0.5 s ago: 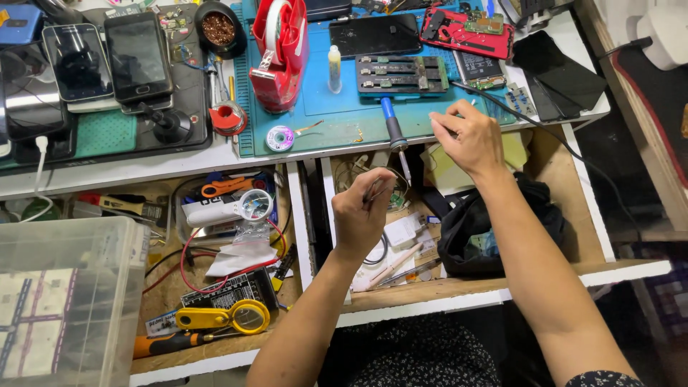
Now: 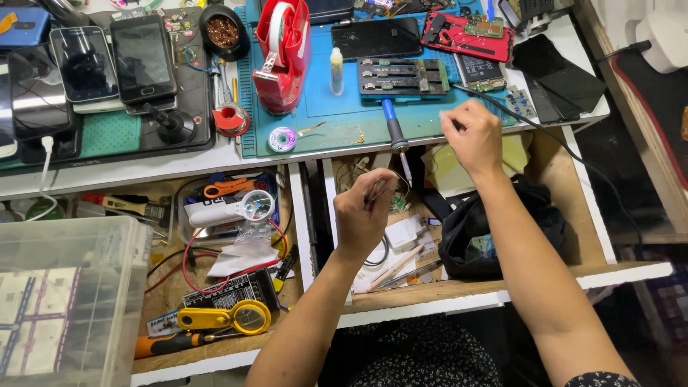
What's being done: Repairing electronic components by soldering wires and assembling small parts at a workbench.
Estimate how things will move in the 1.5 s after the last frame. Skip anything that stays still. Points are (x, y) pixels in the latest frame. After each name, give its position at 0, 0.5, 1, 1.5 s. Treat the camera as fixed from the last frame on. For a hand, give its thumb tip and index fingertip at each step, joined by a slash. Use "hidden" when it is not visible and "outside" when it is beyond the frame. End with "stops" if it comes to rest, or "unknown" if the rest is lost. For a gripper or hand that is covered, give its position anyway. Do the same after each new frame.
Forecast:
right hand: (443, 115)/(441, 118) (459, 111)/(465, 116) (412, 175)/(415, 158) (418, 163)/(419, 162)

